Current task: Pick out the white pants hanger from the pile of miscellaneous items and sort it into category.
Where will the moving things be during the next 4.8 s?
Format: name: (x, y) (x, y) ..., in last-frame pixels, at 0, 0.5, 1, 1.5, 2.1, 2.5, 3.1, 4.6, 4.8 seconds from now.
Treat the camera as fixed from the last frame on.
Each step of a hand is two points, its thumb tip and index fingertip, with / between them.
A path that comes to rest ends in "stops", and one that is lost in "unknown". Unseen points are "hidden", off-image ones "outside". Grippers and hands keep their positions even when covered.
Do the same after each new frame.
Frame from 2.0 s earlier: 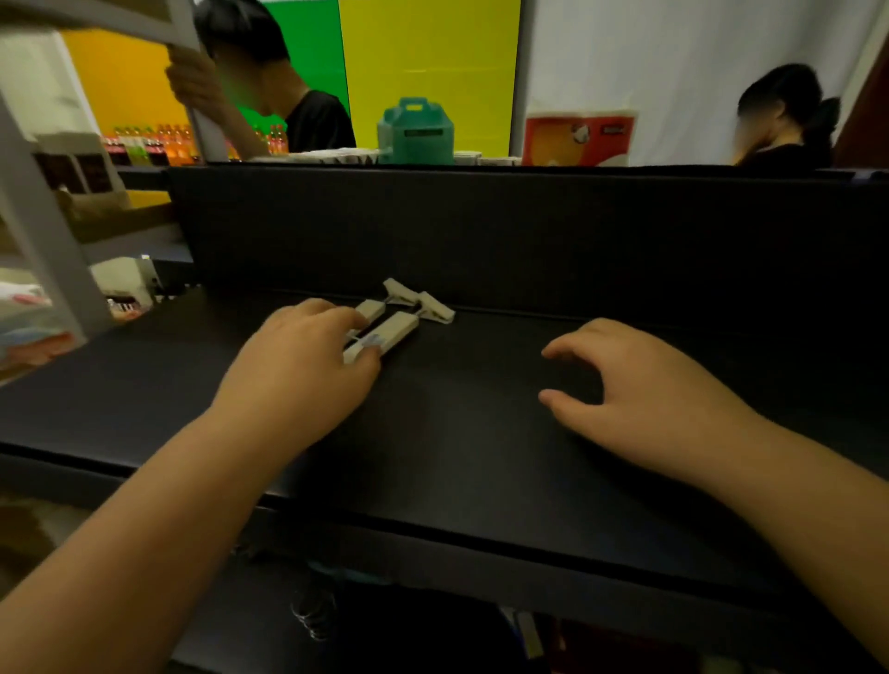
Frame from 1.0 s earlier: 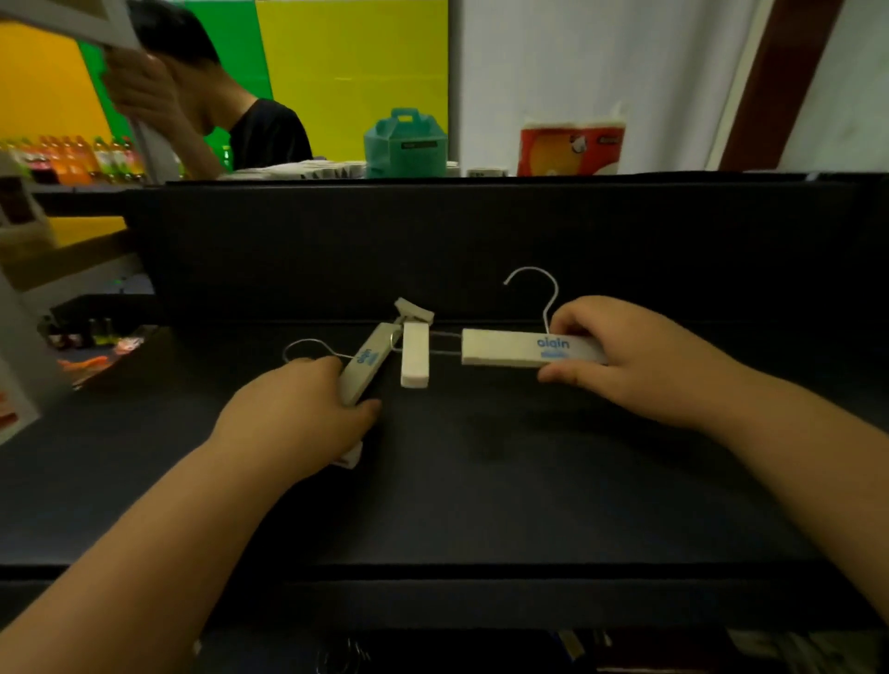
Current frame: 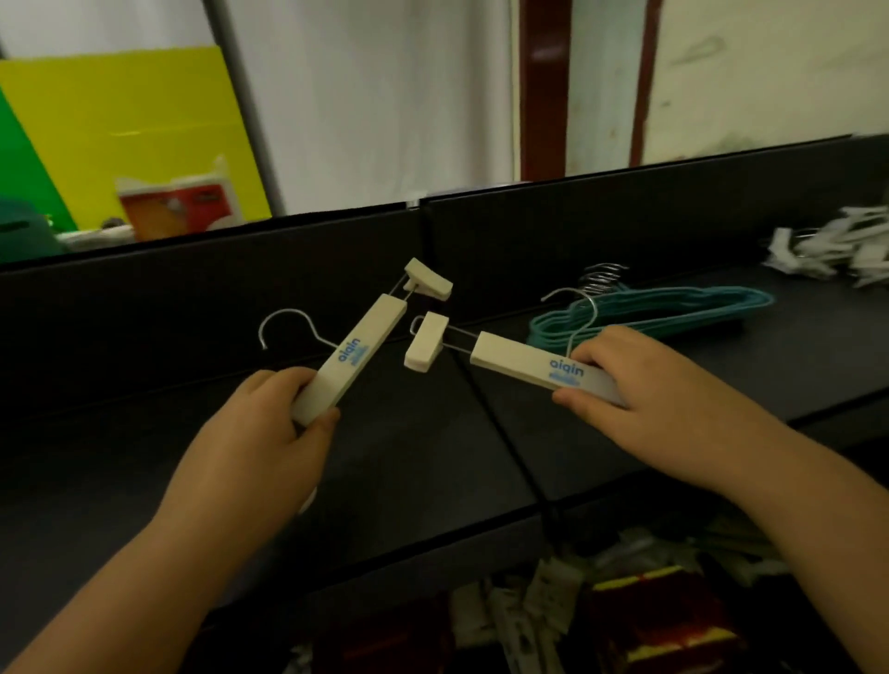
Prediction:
white pants hanger with clips: (350, 356) (592, 290) (715, 232) (852, 198) (846, 219) stops
white pants hanger with clips: (563, 372) (770, 316) (849, 275) outside outside (888, 264) outside stops
stack of teal hangers: (650, 314) (650, 314) (650, 314) (650, 314) (650, 314) (650, 314) (650, 314) (619, 321) (621, 321)
left hand: (338, 411)/(325, 367) (590, 325)/(572, 292) (716, 260)/(705, 240) (860, 215)/(847, 206) (841, 219)/(823, 212) (854, 218)/(829, 192) (861, 254)/(826, 209) (601, 352)/(567, 315) (594, 357)/(569, 316)
right hand: (551, 391)/(562, 380) (790, 329)/(785, 317) outside/(880, 249) outside outside outside outside (702, 327)/(656, 289) (713, 326)/(668, 289)

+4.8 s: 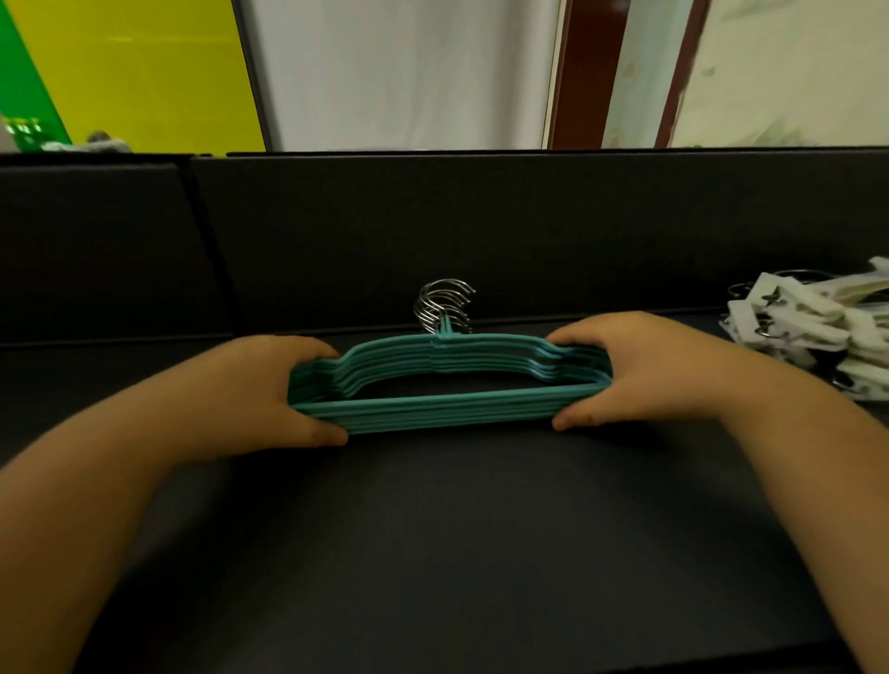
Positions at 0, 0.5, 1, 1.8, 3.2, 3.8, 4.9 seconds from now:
left hand: (347, 439)/(356, 364) (340, 445)/(348, 371) (348, 445)/(354, 375) (364, 443)/(366, 353) (339, 443)/(340, 382) (346, 393)/(349, 370) (308, 386)/(335, 372)
right hand: (552, 428)/(526, 349) (568, 428)/(545, 354) (571, 428)/(562, 376) (580, 431)/(552, 335) (583, 416)/(560, 364) (552, 382)/(539, 373) (566, 380)/(547, 372)

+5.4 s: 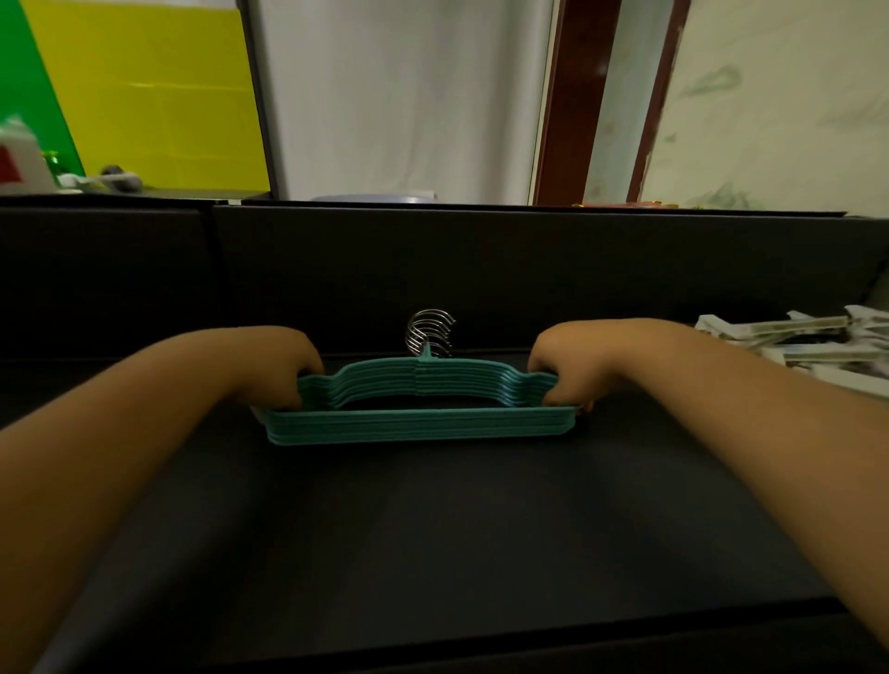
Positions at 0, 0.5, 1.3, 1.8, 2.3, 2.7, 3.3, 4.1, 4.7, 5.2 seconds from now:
white pants hanger with clips: (789, 328) (789, 328) (789, 328) (789, 328) (789, 328) (789, 328) (803, 326) (712, 290) (647, 366) (649, 369)
white pants hanger with clips: (857, 379) (857, 379) (857, 379) (857, 379) (857, 379) (857, 379) (824, 398) (823, 385) (756, 351) (775, 356)
stack of teal hangers: (424, 400) (423, 400) (413, 398) (381, 396) (391, 393) stops
left hand: (295, 405)/(318, 394) (297, 398)/(317, 393) (314, 446)/(329, 387) (279, 447)/(294, 376) (488, 405)/(464, 337) (756, 408)/(723, 345) (795, 328)/(775, 309) (698, 300)/(680, 274) (628, 375)/(630, 350) (621, 378)/(631, 356)
right hand: (547, 402)/(543, 401) (529, 403)/(535, 403) (516, 433)/(490, 388) (479, 429)/(457, 371) (675, 430)/(679, 363) outside outside outside (873, 367)/(839, 334) (881, 371)/(851, 341)

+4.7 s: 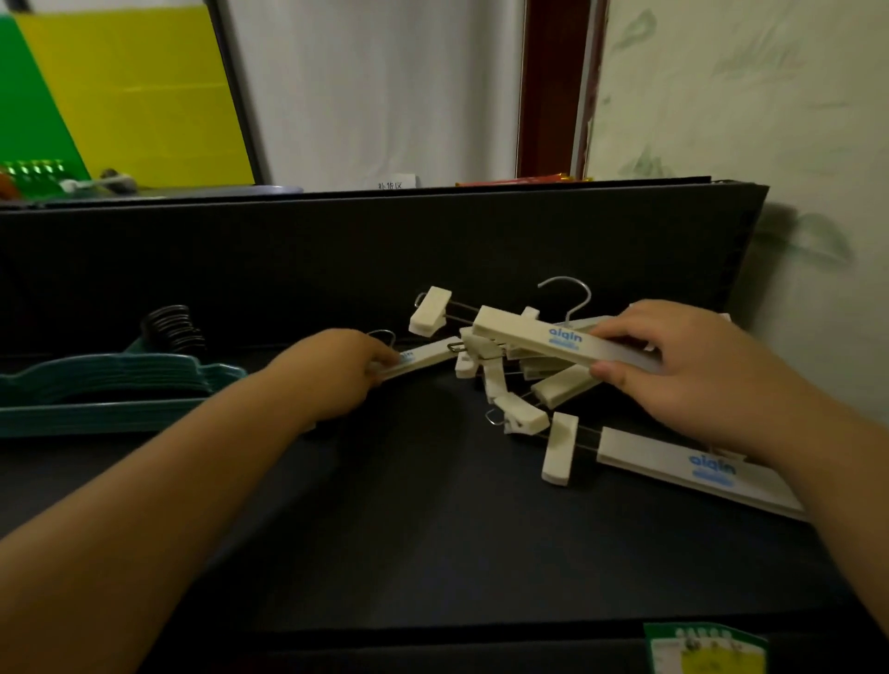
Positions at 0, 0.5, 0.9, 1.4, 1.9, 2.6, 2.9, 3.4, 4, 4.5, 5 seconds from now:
white pants hanger with clips: (564, 342) (597, 347) (593, 346) (601, 347) (482, 348) (445, 387) (366, 353) (326, 390) (383, 392) (386, 395) (389, 386)
white pants hanger with clips: (711, 472) (711, 472) (711, 472) (711, 472) (711, 472) (711, 472) (711, 472) (737, 463) (798, 477) (809, 475) (829, 456)
left hand: (379, 372)/(403, 344) (381, 375)/(410, 350) (363, 379)/(388, 357) (378, 376)/(404, 354) (337, 374)/(347, 276) (401, 407)/(426, 355) (326, 387)/(351, 336) (283, 406)/(311, 365) (353, 404)/(375, 361) (387, 405)/(395, 368) (385, 395)/(385, 354)
right hand: (593, 364)/(578, 326) (626, 368)/(614, 333) (622, 367)/(609, 332) (631, 370)/(616, 333) (503, 364)/(487, 329) (490, 404)/(481, 345) (616, 486)/(600, 387) (658, 484)/(636, 424) (734, 488)/(705, 462) (745, 485)/(693, 453) (775, 451)/(707, 413)

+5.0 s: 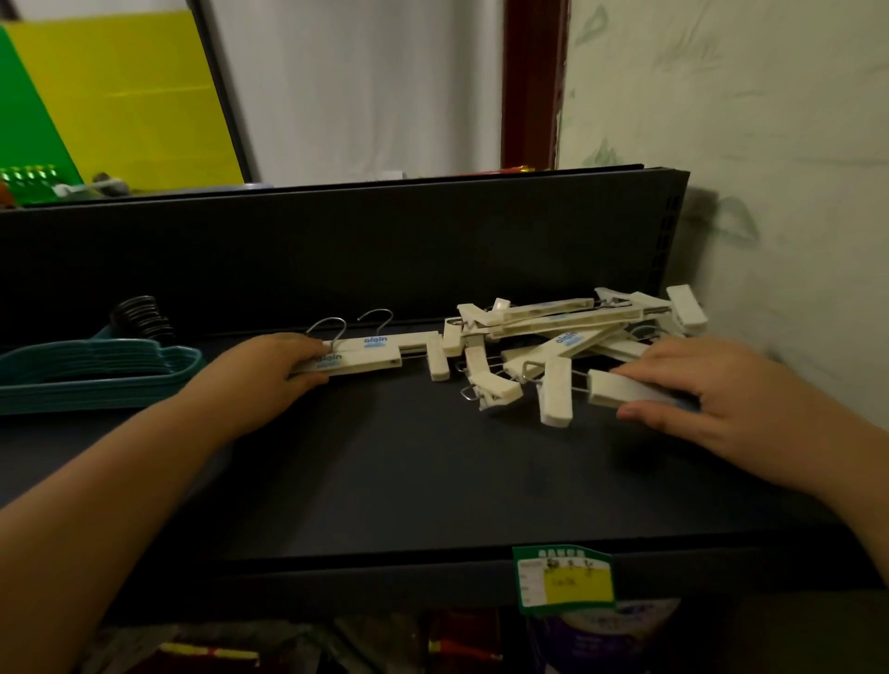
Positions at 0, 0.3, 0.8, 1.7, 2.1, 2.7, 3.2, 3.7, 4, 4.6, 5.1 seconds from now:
white pants hanger with clips: (378, 342) (378, 342) (378, 342) (378, 342) (378, 342) (370, 342) (368, 342) (356, 344) (357, 339) (344, 348) (314, 349)
white pants hanger with clips: (331, 363) (330, 363) (305, 365) (305, 365) (305, 365) (305, 365) (320, 365) (321, 370) (319, 368) (323, 370) (301, 372)
white pants hanger with clips: (664, 399) (605, 378) (278, 418) (290, 434) (281, 414) (286, 411) (286, 411) (286, 411) (286, 411) (286, 411) (300, 407)
left hand: (327, 371)/(330, 334) (325, 377)/(327, 334) (208, 365)/(228, 333) (223, 370)/(249, 339) (265, 424)/(291, 377) (279, 370)/(299, 368) (289, 373)/(310, 352) (292, 376)/(315, 353) (292, 375)/(315, 350) (303, 377)/(323, 357) (309, 422)/(322, 387)
right hand: (629, 399)/(600, 375) (574, 384)/(555, 356) (245, 430)/(277, 406) (392, 438)/(397, 410) (389, 415)/(393, 389) (397, 349)/(388, 339) (398, 343)/(392, 346) (386, 345)/(379, 345) (389, 342)/(384, 344) (370, 340)/(370, 337) (371, 420)/(369, 381)

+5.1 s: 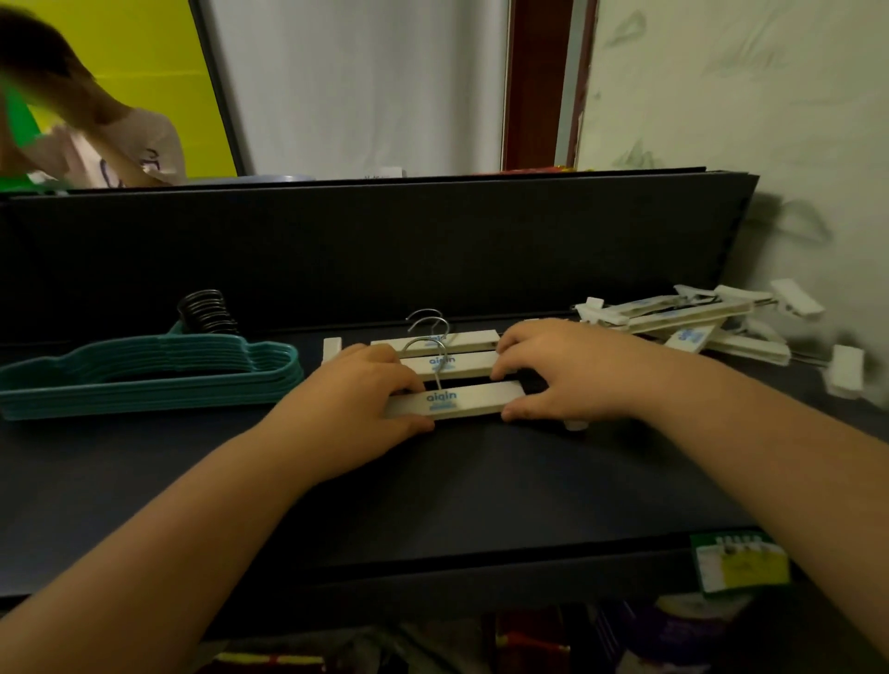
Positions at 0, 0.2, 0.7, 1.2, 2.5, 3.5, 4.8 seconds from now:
white pants hanger with clips: (443, 402) (443, 399) (446, 399) hidden hidden hidden (479, 403)
white pants hanger with clips: (688, 315) (688, 315) (688, 315) (786, 314) (742, 281) (738, 264) (510, 457)
white pants hanger with clips: (689, 338) (689, 338) (689, 338) (689, 338) (686, 348) (666, 357) (717, 363)
left hand: (437, 417)/(436, 382) (436, 414)/(437, 373) (443, 412)/(433, 355) (689, 325)/(683, 296) (707, 286)/(699, 295) (714, 255)/(696, 257) (487, 456)/(509, 410)
right hand: (498, 415)/(480, 376) (497, 408)/(488, 379) (543, 399)/(532, 355) (838, 380)/(823, 341) (743, 368)/(723, 325) (696, 365)/(672, 335) (657, 391)/(614, 355)

